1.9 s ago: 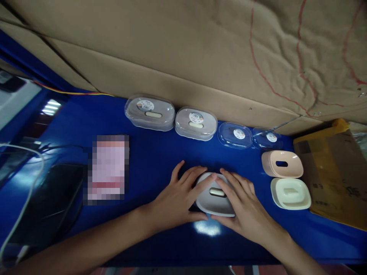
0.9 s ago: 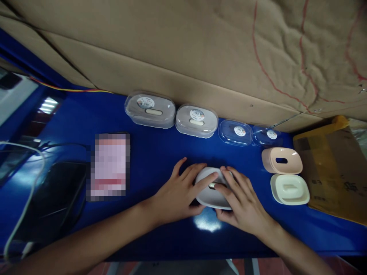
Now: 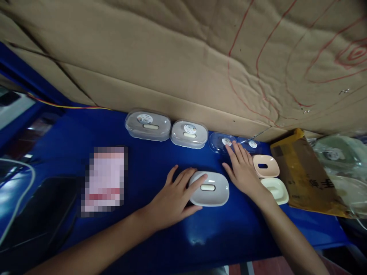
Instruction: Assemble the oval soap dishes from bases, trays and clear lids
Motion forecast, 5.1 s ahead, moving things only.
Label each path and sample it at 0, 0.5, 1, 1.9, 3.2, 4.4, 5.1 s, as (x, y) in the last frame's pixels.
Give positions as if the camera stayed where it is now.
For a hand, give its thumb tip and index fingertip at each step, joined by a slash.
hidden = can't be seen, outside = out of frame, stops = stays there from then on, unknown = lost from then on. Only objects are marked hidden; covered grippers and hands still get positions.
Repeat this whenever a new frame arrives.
gray oval soap tray: (209, 189) (209, 191) (206, 183) (207, 183) (222, 142) stops
clear oval lid with sticker: (222, 143) (219, 159) (212, 181) (207, 184) (222, 140) stops
cream oval soap dish base: (275, 190) (275, 190) (275, 190) (275, 190) (275, 190) (260, 191) (207, 197)
left hand: (197, 204)/(206, 178) (199, 209)/(205, 175) (197, 204)/(196, 160) (202, 203)/(199, 165) (200, 202)/(206, 176) (199, 200)/(207, 177) (201, 217)/(211, 187)
right hand: (225, 163)/(225, 145) (222, 171)/(227, 151) (223, 198)/(222, 174) (214, 202)/(211, 178) (227, 170)/(227, 156) (256, 201)/(260, 188) (273, 172)/(265, 163)

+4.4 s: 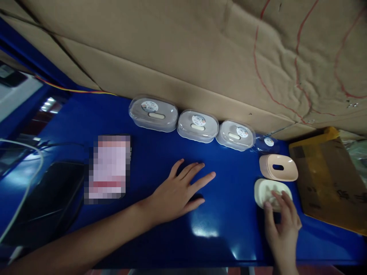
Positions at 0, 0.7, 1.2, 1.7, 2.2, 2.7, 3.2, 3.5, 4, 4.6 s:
cream oval soap dish base: (273, 196) (214, 195) (214, 195) (215, 194) (214, 201) hidden hidden hidden hidden hidden
pink oval soap tray: (279, 167) (276, 167) (235, 165) (233, 171) (220, 189) (218, 191) (217, 191) (217, 192) (218, 191) (219, 194)
clear oval lid with sticker: (265, 143) (265, 143) (265, 143) (265, 143) (265, 143) (265, 143) (265, 143) (265, 143) (262, 163) (228, 201)
left hand: (203, 197)/(214, 174) (205, 214)/(218, 185) (206, 215)/(218, 185) (206, 212)/(205, 165) (208, 206)/(208, 167) (209, 209)/(213, 175) (207, 207)/(212, 177) (207, 207)/(212, 177) (206, 207)/(213, 177) (208, 215)/(210, 164)
right hand: (267, 204)/(273, 191) (291, 175)/(281, 163) (246, 191)/(254, 161) (239, 193)/(252, 175) (230, 209)/(232, 186) (229, 213)/(228, 185) (230, 212)/(228, 181) (251, 165)/(261, 146) (250, 173)/(262, 153) (230, 222)/(222, 204)

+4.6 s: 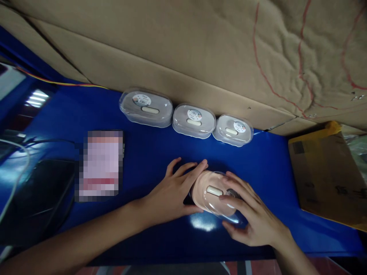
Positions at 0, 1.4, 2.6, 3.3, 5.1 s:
pink oval soap tray: (214, 192) (218, 187) (261, 144) (246, 137) (243, 134)
clear oval lid with sticker: (224, 199) (221, 188) (264, 142) (249, 135) (245, 132)
left hand: (205, 212)/(206, 160) (201, 206)/(211, 172) (202, 208)/(209, 182) (202, 208)/(208, 184) (199, 203)/(208, 182)
right hand: (227, 218)/(218, 201) (225, 205)/(216, 193) (258, 159)/(266, 141) (244, 154)/(254, 133) outside

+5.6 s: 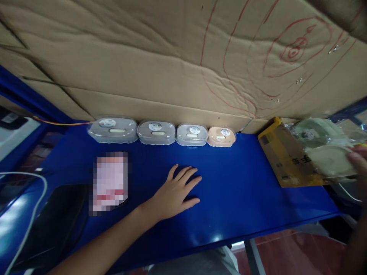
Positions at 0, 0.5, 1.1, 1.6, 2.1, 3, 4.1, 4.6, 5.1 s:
cream oval soap dish base: (289, 167) (244, 178) (199, 190) (198, 190) (198, 193) (199, 194) (196, 198) (195, 200) (191, 196)
gray oval soap tray: hidden (237, 158) (191, 171) (190, 173) (192, 174) hidden hidden (218, 190) (199, 196)
clear oval lid with sticker: hidden hidden hidden hidden hidden hidden hidden (223, 193) (211, 194)
clear plastic wrap: (289, 165) (244, 175) (200, 188) (198, 189) (199, 191) (200, 192) (200, 191) (200, 197) (205, 182)
left hand: (198, 199)/(202, 180) (202, 199)/(201, 163) (198, 181)/(197, 169) (197, 179)/(197, 170) (198, 181)/(198, 171) (194, 178)/(201, 173) (190, 181)/(198, 175) (188, 177)/(200, 178) (180, 177)/(188, 162)

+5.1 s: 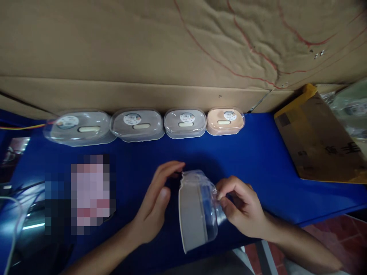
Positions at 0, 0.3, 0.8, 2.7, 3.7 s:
cream oval soap dish base: (182, 217) (189, 173) (195, 177) (177, 179) (180, 178)
gray oval soap tray: (193, 215) (191, 186) (197, 179) (183, 181) (186, 178)
clear oval lid with sticker: (209, 212) (202, 198) (200, 183) (184, 177) (187, 175)
clear plastic wrap: (202, 194) (208, 188) (220, 170) hidden hidden
left hand: (164, 197)/(178, 167) (196, 245)/(180, 174) (187, 199)/(172, 166) (163, 175)/(167, 159) (169, 169)/(173, 160)
right hand: (218, 199)/(220, 202) (214, 212)/(209, 212) (236, 167)/(236, 170) unknown

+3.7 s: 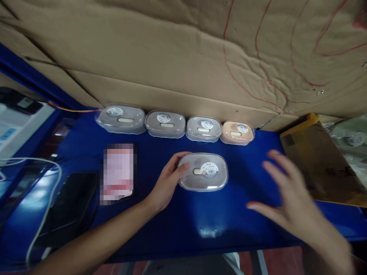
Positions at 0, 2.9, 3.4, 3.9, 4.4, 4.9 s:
cream oval soap dish base: (198, 172) (215, 181) (218, 184) (221, 187) (202, 192) (219, 193)
gray oval soap tray: (202, 173) (214, 181) (217, 185) (219, 189) (228, 189) (268, 163)
clear oval lid with sticker: (204, 170) (241, 167) (272, 141) (266, 138) stops
left hand: (192, 161)/(191, 156) (204, 205)/(206, 162) (207, 210)/(210, 165) (208, 214)/(213, 169) (212, 216)/(212, 171) (209, 219)/(215, 175)
right hand: (252, 204)/(262, 164) (246, 182)/(254, 157) (269, 150)/(281, 137) (264, 149)/(270, 131) (229, 211)/(227, 170) (267, 173)/(268, 153)

